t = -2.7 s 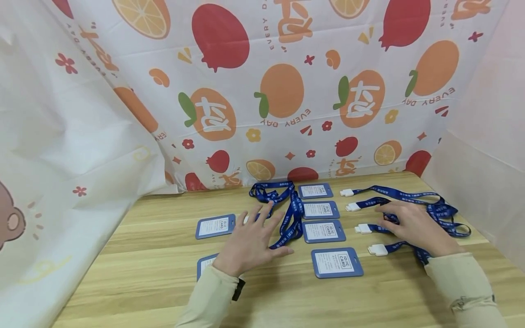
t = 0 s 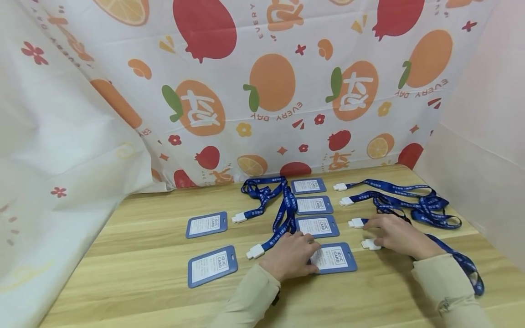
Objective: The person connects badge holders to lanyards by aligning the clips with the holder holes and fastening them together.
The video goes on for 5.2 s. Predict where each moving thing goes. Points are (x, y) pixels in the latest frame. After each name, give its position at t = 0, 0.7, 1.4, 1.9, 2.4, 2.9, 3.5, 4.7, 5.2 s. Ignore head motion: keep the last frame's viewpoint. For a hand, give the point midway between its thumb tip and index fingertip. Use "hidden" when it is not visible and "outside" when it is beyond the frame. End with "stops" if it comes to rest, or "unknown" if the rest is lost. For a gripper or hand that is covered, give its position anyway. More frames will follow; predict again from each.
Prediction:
blue lanyard with white clip: (441, 246) (441, 246) (439, 247) (438, 247) (436, 247) (432, 247) stops
right hand: (356, 238) (357, 247) (356, 247) (353, 247) (350, 248) (347, 250) (344, 252) stops

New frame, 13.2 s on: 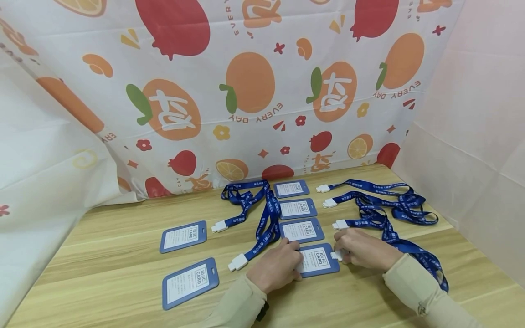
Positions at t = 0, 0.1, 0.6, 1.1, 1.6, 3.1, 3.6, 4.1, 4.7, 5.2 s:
blue lanyard with white clip: (411, 249) (411, 249) (412, 249) (411, 249) (412, 249) (411, 248) (411, 246) (372, 246) stops
left hand: (288, 277) (288, 277) (287, 277) (288, 277) (287, 277) (288, 277) (292, 264) (289, 241) (286, 240) (285, 241)
right hand: (326, 258) (326, 258) (325, 259) (326, 258) (325, 258) (325, 260) (324, 255) (326, 226) (326, 221) (327, 228)

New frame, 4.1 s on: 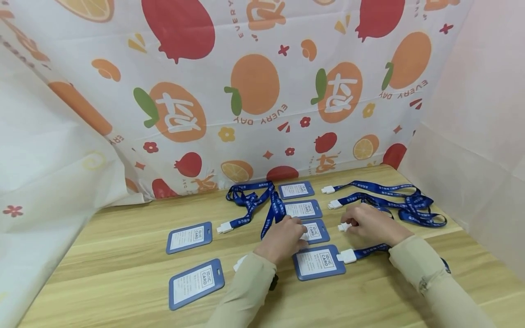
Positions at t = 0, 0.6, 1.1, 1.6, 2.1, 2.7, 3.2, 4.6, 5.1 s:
right hand: (331, 228) (332, 223) (332, 230) (332, 227) (329, 227) (325, 228) (324, 228) stops

